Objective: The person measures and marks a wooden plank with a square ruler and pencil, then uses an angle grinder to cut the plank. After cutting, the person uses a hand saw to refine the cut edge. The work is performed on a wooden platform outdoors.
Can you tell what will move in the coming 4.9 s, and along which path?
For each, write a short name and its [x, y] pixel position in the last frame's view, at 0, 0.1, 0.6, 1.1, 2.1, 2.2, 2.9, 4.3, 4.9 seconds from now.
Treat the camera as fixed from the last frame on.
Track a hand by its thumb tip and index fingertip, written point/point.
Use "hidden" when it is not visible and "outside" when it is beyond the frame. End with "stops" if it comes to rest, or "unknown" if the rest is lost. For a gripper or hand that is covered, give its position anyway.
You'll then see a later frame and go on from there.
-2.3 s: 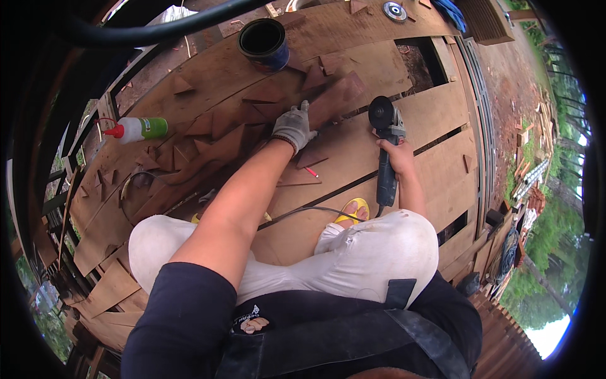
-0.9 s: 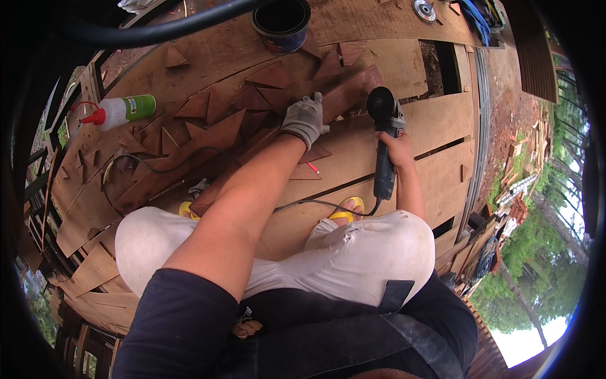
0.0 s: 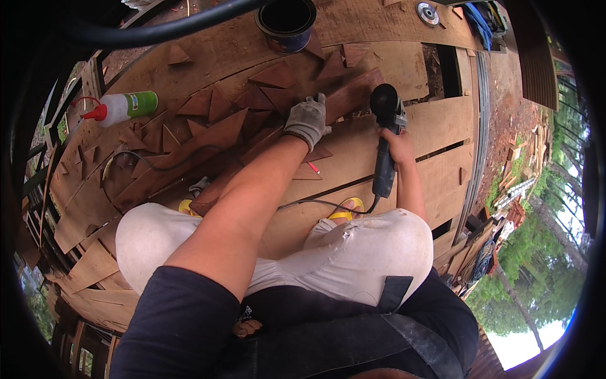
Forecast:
angle grinder: [386, 139] [386, 138] [388, 129] [391, 118] [386, 141] [386, 141] [385, 143] [424, 178] [414, 168]
reddish-brown wooden plank: [297, 134] [297, 134] [296, 133] [296, 133] [296, 136] [296, 135] [285, 96] [259, 118] [259, 118]
reddish-brown plank with dark stain: hidden hidden hidden hidden hidden hidden hidden [529, 139] [328, 98]
right hand: [379, 130]/[383, 132] [380, 128]/[383, 131] [382, 119]/[383, 122] [385, 106]/[388, 109] [381, 131]/[383, 134] [381, 132]/[383, 135] [407, 130]/[386, 130] [438, 176]/[428, 168] [425, 161]/[414, 158]

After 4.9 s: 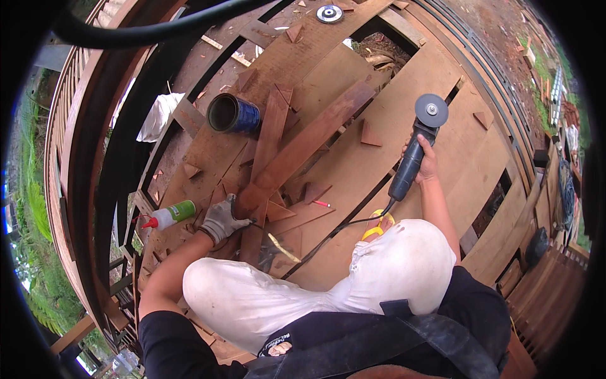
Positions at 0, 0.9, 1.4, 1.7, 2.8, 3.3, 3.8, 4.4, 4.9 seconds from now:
angle grinder: [416, 149] [413, 151] [410, 158] [392, 155] [366, 165] [418, 157] [433, 176] [429, 181] [424, 186]
reddish-brown plank with dark stain: [308, 142] [268, 158] [265, 146] [255, 156] [250, 158] [277, 150] [285, 147] [314, 115] [318, 116]
left hand: [252, 222]/[234, 200] [305, 160]/[302, 127] [281, 159]/[293, 136] [254, 166]/[265, 139] [278, 167]/[254, 138] [316, 166]/[318, 132] [353, 173]/[356, 146] [338, 150]/[354, 125] [341, 150]/[354, 121]
right hand: [420, 135]/[411, 140] [407, 143]/[407, 144] [403, 153]/[406, 151] [382, 154]/[387, 149] [358, 171]/[362, 163] [409, 158]/[415, 156] [426, 177]/[431, 171] [420, 180]/[425, 177] [415, 188]/[419, 183]

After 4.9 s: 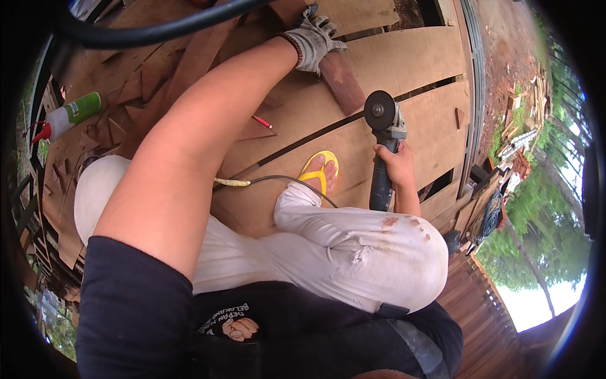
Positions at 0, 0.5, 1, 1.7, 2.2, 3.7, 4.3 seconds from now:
angle grinder: [385, 150] [376, 154] [374, 153] [375, 149] [375, 146] [391, 138] [401, 131]
left hand: [309, 68]/[340, 46] [313, 73]/[341, 49] [312, 74]/[342, 49] [312, 73]/[341, 49] [313, 74]/[342, 49] [304, 12]/[270, 2] [299, 11]/[285, 9]
right hand: [376, 147]/[380, 144] [367, 156]/[373, 151] [364, 157]/[371, 152] [366, 153]/[372, 149] [366, 145]/[374, 143] [384, 129]/[389, 130] [397, 121]/[399, 122]

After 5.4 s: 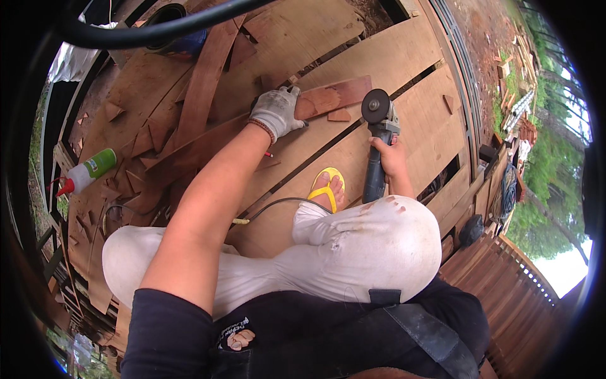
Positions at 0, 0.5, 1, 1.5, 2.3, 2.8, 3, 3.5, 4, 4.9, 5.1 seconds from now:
angle grinder: [379, 142] [370, 146] [369, 146] [369, 143] [374, 135] [379, 125] [379, 122] [369, 143] [380, 140] [408, 131] [405, 131]
reddish-brown plank with dark stain: [258, 123] [261, 126] [260, 126] [261, 125] [261, 125] [261, 125] [260, 125] [259, 125] [249, 114] [180, 89] [173, 95]
left hand: [302, 125]/[292, 88] [302, 128]/[292, 98] [302, 128]/[293, 98] [303, 128]/[294, 98] [303, 129]/[294, 98] [302, 129]/[294, 97] [302, 128]/[294, 98] [303, 127]/[293, 97] [298, 107]/[280, 74] [222, 82]/[188, 50] [216, 88]/[182, 56]
right hand: [370, 139]/[375, 140] [362, 143]/[367, 146] [362, 144]/[366, 148] [363, 138]/[366, 143] [368, 127]/[370, 130] [373, 114]/[376, 118] [373, 112]/[376, 116] [363, 135]/[367, 138] [395, 125]/[374, 127] [410, 119]/[398, 121] [409, 117]/[401, 120]

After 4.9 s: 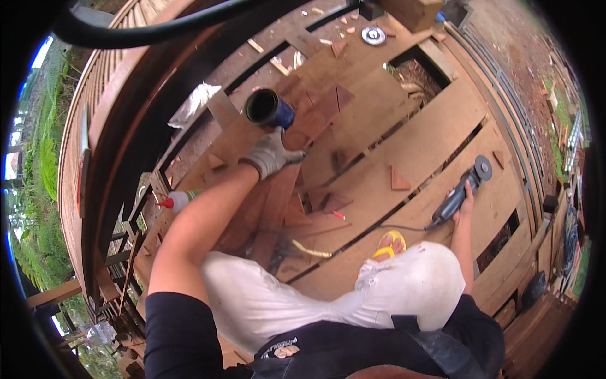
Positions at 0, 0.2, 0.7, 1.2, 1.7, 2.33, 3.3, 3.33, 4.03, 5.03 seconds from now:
reddish-brown wooden plank: [280, 189] [280, 189] [280, 189] [280, 189] [288, 181] [326, 143] [343, 144] stops
reddish-brown plank with dark stain: [273, 154] [266, 159] [258, 163] [252, 166] [248, 165] [266, 157] [277, 166] [278, 165] [277, 165] [280, 158]
hand saw with red-brown handle: hidden hidden hidden hidden hidden hidden outside outside outside [496, 117]
left hand: [306, 153]/[278, 124] [302, 158]/[274, 128] [292, 153]/[263, 130] [288, 153]/[257, 121] [270, 170]/[243, 141] [289, 160]/[259, 129] [295, 175]/[276, 146] [295, 177]/[277, 148] [293, 179]/[276, 149] [312, 154]/[298, 131]
right hand: [465, 181]/[455, 185] [464, 179]/[458, 183] [466, 185]/[465, 194] [310, 242]/[298, 234] [293, 190]/[275, 187] [339, 150]/[322, 139] outside outside unknown

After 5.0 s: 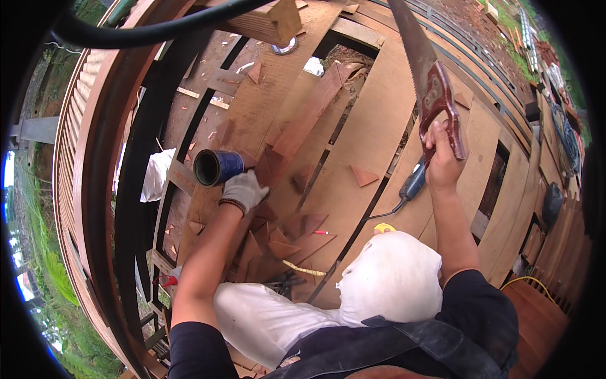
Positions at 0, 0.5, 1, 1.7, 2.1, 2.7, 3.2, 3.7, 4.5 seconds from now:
reddish-brown wooden plank: [296, 133] [299, 134] [304, 130] [314, 131] [315, 128] stops
reddish-brown plank with dark stain: [244, 204] [239, 166] hidden hidden hidden hidden hidden hidden hidden
hand saw with red-brown handle: [426, 71] [387, 108] [372, 107] [376, 123] [373, 119] [376, 124] [374, 119] stops
left hand: [271, 188]/[251, 170] [307, 140]/[288, 115] [321, 119]/[307, 93] [328, 124]/[313, 97] [335, 114]/[317, 88] stops
right hand: [436, 124]/[437, 127] [395, 151]/[399, 157] [382, 152]/[388, 159] [389, 167]/[393, 170] [387, 165]/[391, 169] [395, 170]/[398, 170] [391, 158]/[394, 161] [389, 153]/[391, 154] [388, 147]/[391, 146]

